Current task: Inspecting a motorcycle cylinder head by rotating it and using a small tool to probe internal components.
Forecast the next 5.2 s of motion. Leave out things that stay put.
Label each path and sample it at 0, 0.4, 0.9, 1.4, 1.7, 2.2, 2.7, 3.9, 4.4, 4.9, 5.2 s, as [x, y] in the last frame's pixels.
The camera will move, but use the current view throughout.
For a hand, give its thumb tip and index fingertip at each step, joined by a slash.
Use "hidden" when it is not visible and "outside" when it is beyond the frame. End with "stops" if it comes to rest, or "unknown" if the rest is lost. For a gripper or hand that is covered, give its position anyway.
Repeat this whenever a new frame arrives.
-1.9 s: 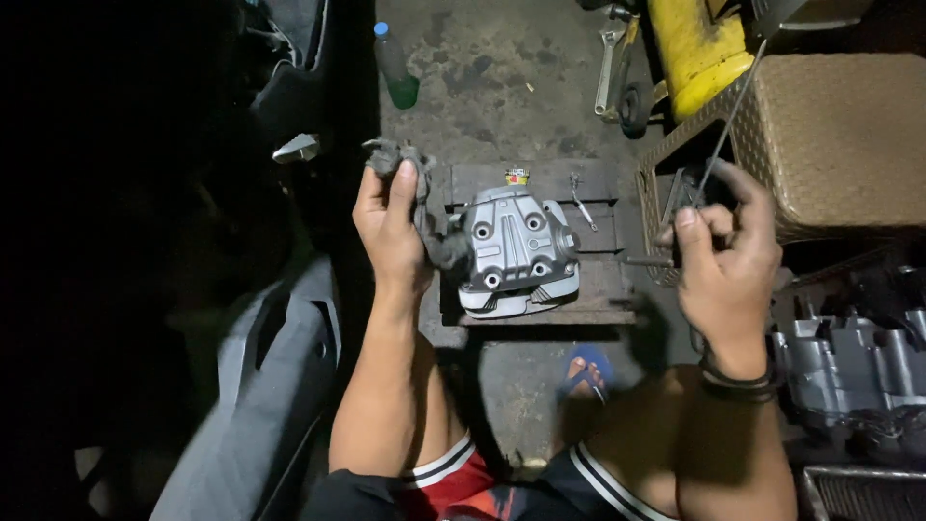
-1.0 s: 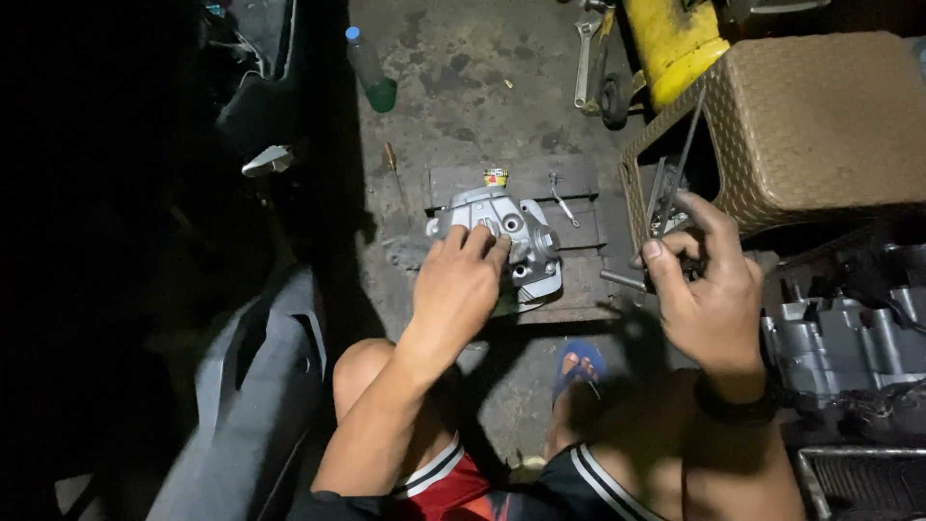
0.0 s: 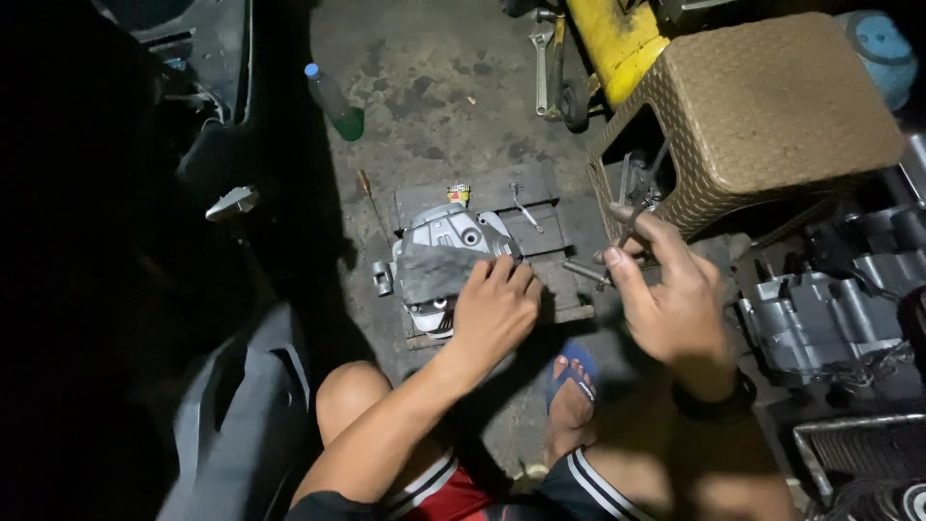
grey cloth rag: [437, 272] [599, 340] [517, 281] [518, 235] [492, 240] [447, 248] [399, 256] [421, 310] [395, 271] [329, 225] [334, 228]
metal T-handle wrench: [622, 240] [637, 245] [570, 247] [520, 196] [496, 173] [521, 168] hidden hidden [522, 217] [621, 198] [661, 157]
left hand: [530, 283]/[530, 286] [576, 334]/[597, 334] [501, 270]/[498, 239] [446, 299]/[427, 234] [447, 297]/[424, 232] [412, 258]/[395, 222] [388, 272]/[385, 250] [364, 245]/[362, 226] [375, 237]/[386, 211] [344, 215]/[359, 230] [354, 212]/[364, 246]
right hand: [610, 249]/[613, 207] [629, 256]/[614, 236] [542, 274]/[542, 263] [509, 243]/[528, 245] [506, 221]/[523, 212] [528, 216]/[543, 211] [401, 258]/[419, 246] [420, 294]/[434, 283] [524, 202]/[508, 210] [657, 154]/[652, 94] [582, 168]/[563, 176]

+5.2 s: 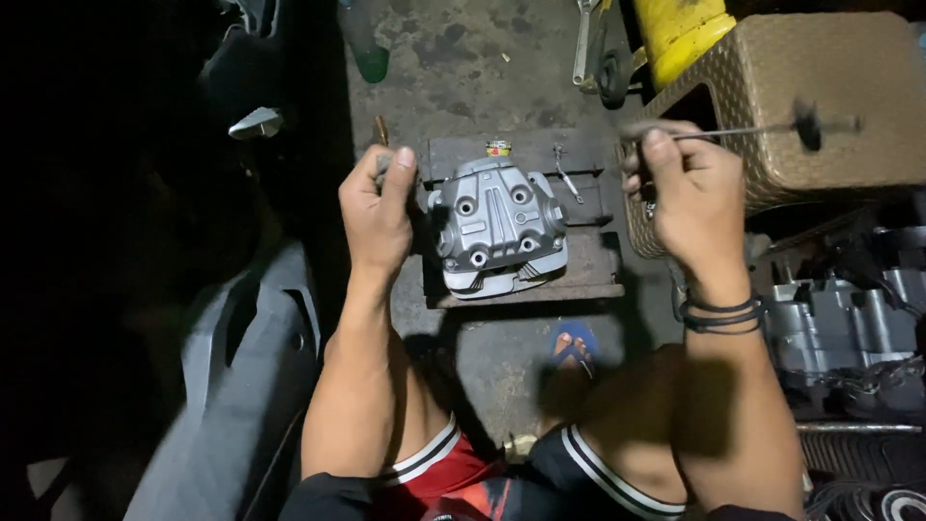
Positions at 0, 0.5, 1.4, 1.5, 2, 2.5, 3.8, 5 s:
grey cloth rag: [383, 168] [395, 175] [404, 177] [401, 178] [404, 177] [403, 175] [463, 187] [406, 232]
metal T-handle wrench: [745, 132] [594, 183] [555, 202] [558, 209] [549, 214] [541, 221] [534, 223] [532, 233]
left hand: [408, 153]/[411, 192] [425, 163]/[414, 205] [435, 166]/[418, 205] [432, 167]/[419, 206] [433, 166]/[421, 202] [432, 165]/[423, 196] [474, 190]/[477, 167] [394, 206]/[381, 209]
right hand: [654, 136]/[630, 143] [551, 221]/[585, 244] [530, 230]/[560, 247] [534, 229]/[553, 251] [539, 232]/[564, 248] [543, 236]/[560, 248] [530, 236]/[553, 248] [537, 254]/[552, 245]

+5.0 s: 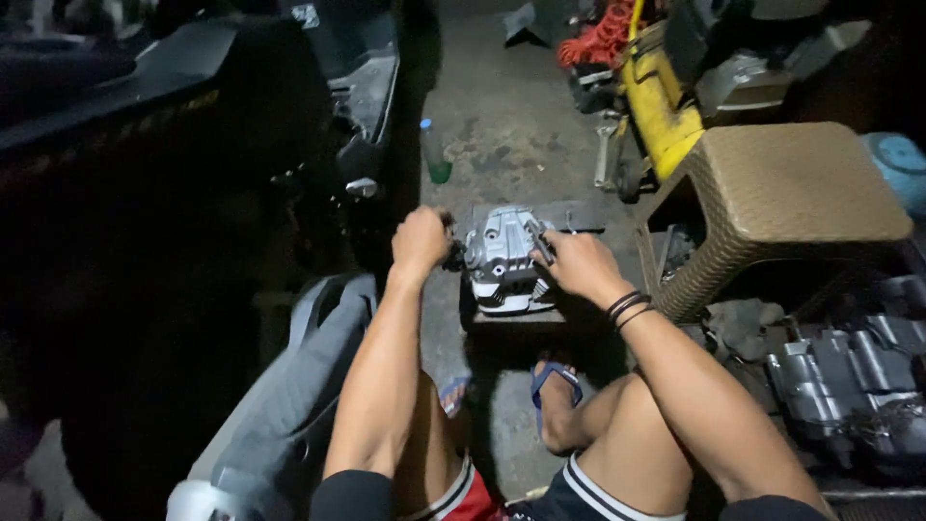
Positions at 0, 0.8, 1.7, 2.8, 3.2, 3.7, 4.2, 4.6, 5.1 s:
metal T-handle wrench: [540, 243] [563, 222] [547, 234] [559, 229] [551, 234] [565, 231] [558, 229] [552, 230] [548, 233]
silver motorcycle cylinder head: [509, 258] [523, 243] stops
left hand: [446, 225]/[436, 230] [484, 231]/[482, 231] [493, 241]/[484, 237] [505, 250]/[501, 225] [525, 256]/[521, 239] [503, 233]/[504, 219] [496, 226]/[490, 221] [502, 232]/[498, 226] [553, 259]/[537, 239]
right hand: [543, 256]/[554, 255] [586, 227]/[570, 215] [571, 227]/[565, 205] [566, 226]/[573, 215] [563, 234]/[570, 219] [585, 227]/[592, 235] [581, 229]/[578, 211] [586, 228]/[584, 213] [565, 237]/[570, 223]

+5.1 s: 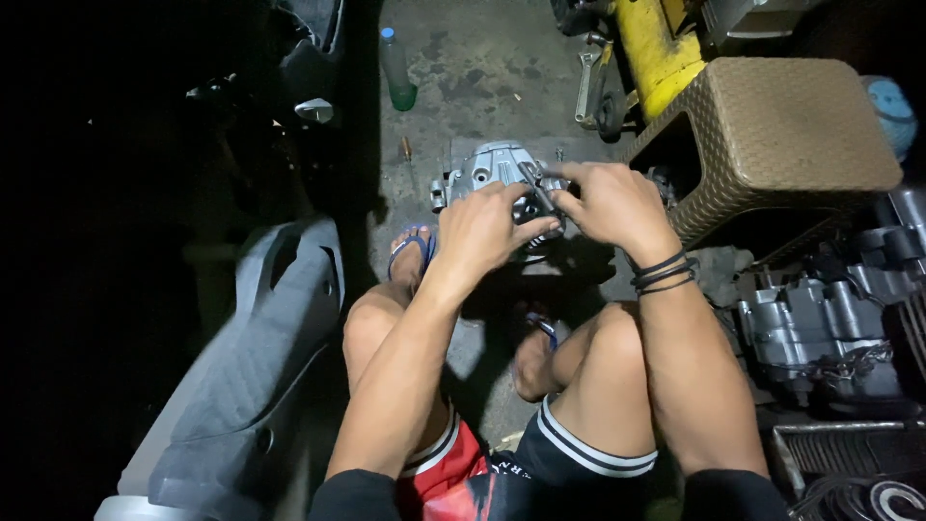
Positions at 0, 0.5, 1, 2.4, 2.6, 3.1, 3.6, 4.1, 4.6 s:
left hand: [545, 222]/[525, 198] [503, 204]/[501, 185] [467, 179]/[455, 165] [476, 183]/[466, 171] [492, 197]/[488, 181] [491, 196]/[484, 181] stops
right hand: [558, 195]/[562, 178] [576, 187]/[592, 189] [568, 186]/[578, 165] [577, 186]/[577, 167] [571, 193]/[578, 172] [567, 186]/[560, 164] [554, 189]/[564, 179] [548, 189]/[565, 183] [552, 185]/[560, 190]

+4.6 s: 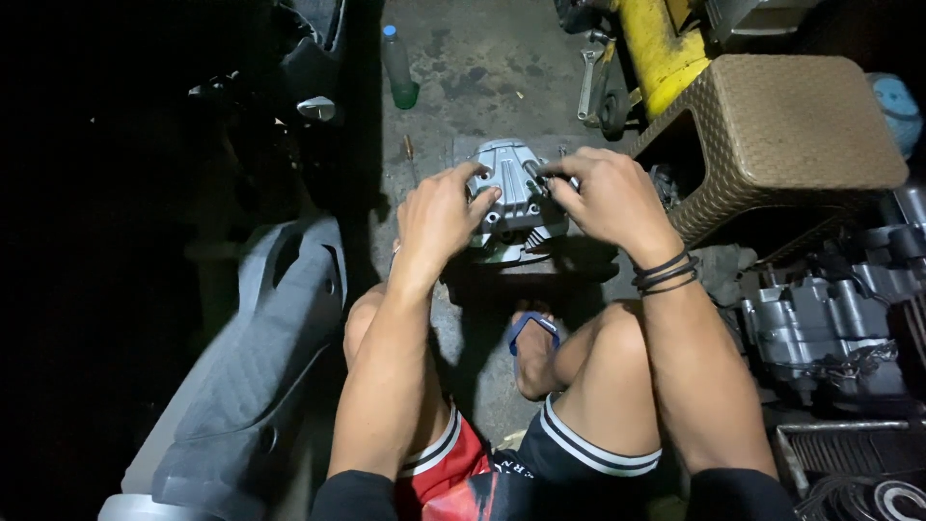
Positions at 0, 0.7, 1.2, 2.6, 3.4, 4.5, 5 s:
metal T-handle wrench: [538, 179] [551, 178] [548, 178] [557, 175] [554, 175] [546, 190] [556, 180]
left hand: [489, 195]/[480, 176] [491, 195]/[480, 176] [490, 196]/[479, 176] [488, 195]/[477, 175] [420, 153]/[441, 112] [463, 141]/[454, 129] [465, 143]/[464, 133]

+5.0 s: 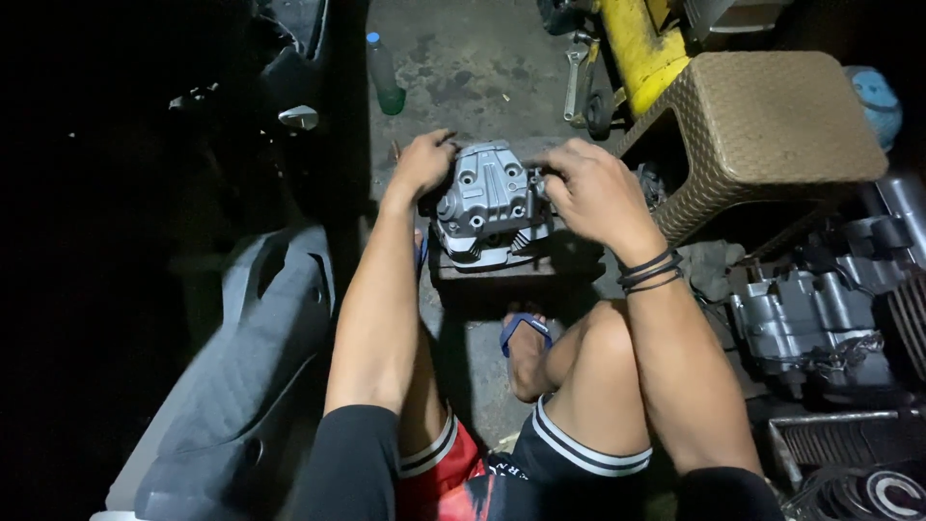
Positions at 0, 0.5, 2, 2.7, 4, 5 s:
left hand: [450, 145]/[449, 135] [519, 210]/[515, 185] [497, 183]/[492, 169] [481, 175]/[471, 155] [498, 197]/[498, 185] [465, 163]/[457, 149]
right hand: [543, 176]/[548, 178] [543, 187]/[549, 183] [557, 186]/[569, 187] [558, 179]/[563, 165] [552, 188]/[564, 176] [565, 169]/[582, 181]

